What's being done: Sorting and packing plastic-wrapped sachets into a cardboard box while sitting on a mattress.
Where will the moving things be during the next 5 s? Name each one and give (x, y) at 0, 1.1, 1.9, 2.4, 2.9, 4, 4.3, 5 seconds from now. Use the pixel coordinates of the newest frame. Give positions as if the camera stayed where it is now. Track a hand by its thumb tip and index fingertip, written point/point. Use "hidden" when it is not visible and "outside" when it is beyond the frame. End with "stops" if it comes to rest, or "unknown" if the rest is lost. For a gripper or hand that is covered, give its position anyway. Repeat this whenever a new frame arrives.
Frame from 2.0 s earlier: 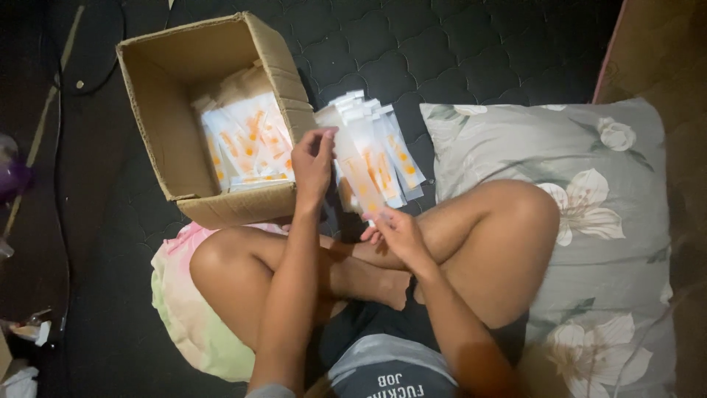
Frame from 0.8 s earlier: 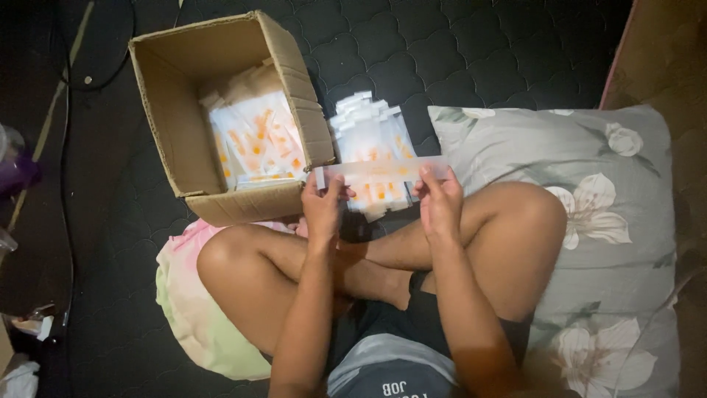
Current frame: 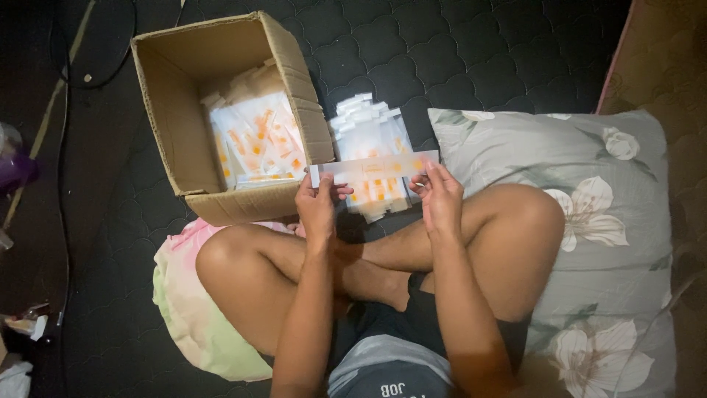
translucent sachet with orange print: (374, 168) (379, 192) (368, 168) (368, 171) (366, 173) (383, 193) (385, 194) (368, 153)
left hand: (329, 178)/(331, 177) (384, 178)/(384, 177) (349, 114)/(354, 125) (349, 115)/(357, 128) (349, 117)/(356, 129) (383, 179)/(383, 178) (391, 163)/(393, 174) (356, 114)/(362, 111)
right hand: (431, 166)/(424, 160) (386, 178)/(388, 159) (381, 208)/(382, 197) (380, 211)/(379, 200) (379, 212)/(377, 203) (399, 184)/(386, 181) (402, 178)/(389, 174) (389, 204)/(376, 202)

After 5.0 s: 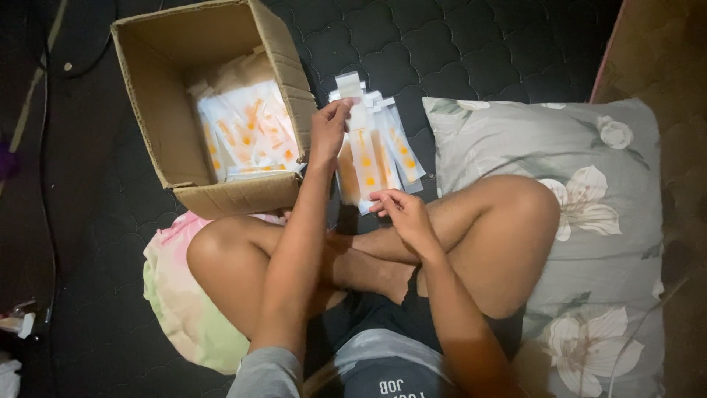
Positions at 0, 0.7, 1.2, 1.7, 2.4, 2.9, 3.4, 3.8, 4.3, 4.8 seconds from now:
translucent sachet with orange print: (361, 144) (362, 146) (371, 158) hidden hidden hidden hidden hidden hidden hidden
translucent sachet with orange print: hidden hidden hidden hidden hidden hidden (234, 129) (340, 150) (387, 147) (375, 143)
left hand: (348, 103)/(354, 100) (349, 106)/(353, 105) (358, 125)/(355, 122) (300, 84)/(303, 84) (268, 138)/(261, 135) (265, 155)/(250, 141) (233, 122)/(239, 124) (291, 177)/(294, 162) (356, 166)/(353, 152) (328, 151)/(329, 149)
right hand: (382, 195)/(369, 193) (381, 197)/(371, 195) (366, 191)/(375, 188) (323, 172)/(332, 154) (256, 128)/(268, 124) (267, 139)/(269, 134) (245, 137)/(240, 134) (364, 144)/(361, 114) (392, 169)/(398, 154) (409, 140)/(414, 143)

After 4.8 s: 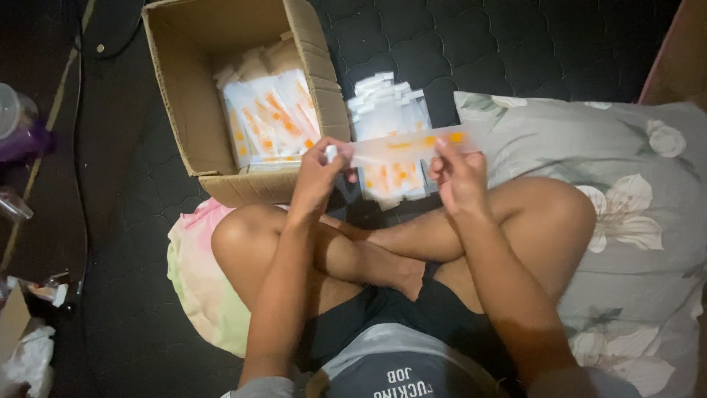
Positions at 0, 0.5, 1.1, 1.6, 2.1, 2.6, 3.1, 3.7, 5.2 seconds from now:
translucent sachet with orange print: (402, 146) (397, 142) (394, 140) (392, 140) (429, 162) (410, 177) (395, 167) (392, 158) (392, 159)
left hand: (353, 153)/(354, 150) (341, 146)/(341, 142) (336, 141)/(334, 138) (332, 143)/(334, 142) (372, 191)/(371, 186) (406, 152)/(407, 149) (380, 108)/(379, 109) (377, 97)/(376, 98) (371, 104)/(372, 102)
right hand: (438, 144)/(443, 148) (448, 137)/(457, 141) (451, 136)/(461, 138) (459, 134)/(464, 136) (484, 134)/(485, 133) (413, 158)/(414, 146) (392, 183)/(396, 167) (393, 207)/(390, 195) (400, 209)/(397, 203)

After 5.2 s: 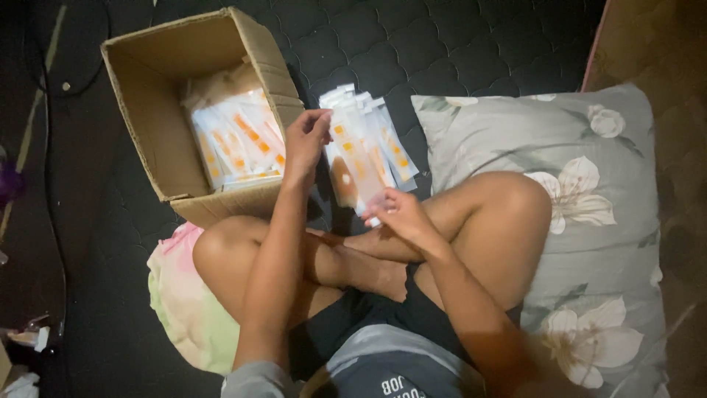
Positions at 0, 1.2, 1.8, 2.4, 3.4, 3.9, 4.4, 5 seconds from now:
translucent sachet with orange print: (356, 164) (367, 167) (368, 160) (388, 166) (364, 179) (353, 147) (348, 150) (348, 154)
left hand: (328, 114)/(330, 112) (308, 179)/(306, 178) (308, 172)/(307, 170) (328, 185)/(328, 183) (345, 135)/(350, 140) (332, 99)/(341, 102) (327, 103)/(335, 109) (326, 106)/(331, 107)
right hand: (369, 211)/(366, 205) (406, 158)/(413, 156) (414, 152)/(417, 152) (425, 148)/(428, 148) (365, 172)/(370, 158) (369, 208)/(371, 198) (366, 215)/(367, 202) (367, 219)/(361, 208)

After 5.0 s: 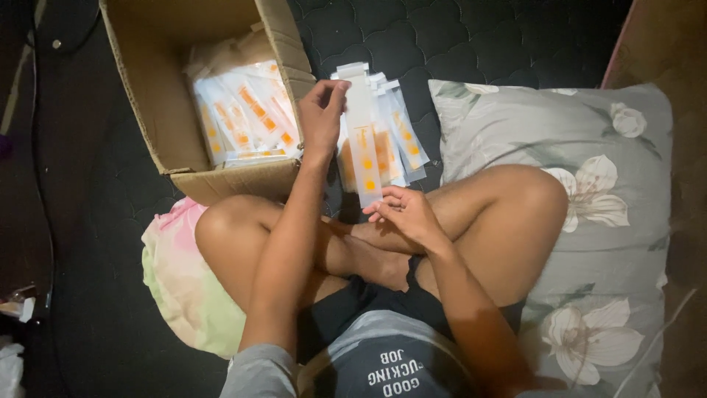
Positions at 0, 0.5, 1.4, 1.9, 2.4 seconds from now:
translucent sachet with orange print: (362, 137) (362, 141) (387, 135) (380, 156) (367, 157)
left hand: (344, 83)/(348, 84) (346, 87)/(350, 88) (360, 140)/(370, 120) (377, 111)/(380, 119) (350, 97)/(358, 104)
right hand: (377, 206)/(371, 194) (374, 209)/(368, 206) (394, 116)/(379, 119) (381, 129)/(373, 127) (374, 182)/(368, 181)

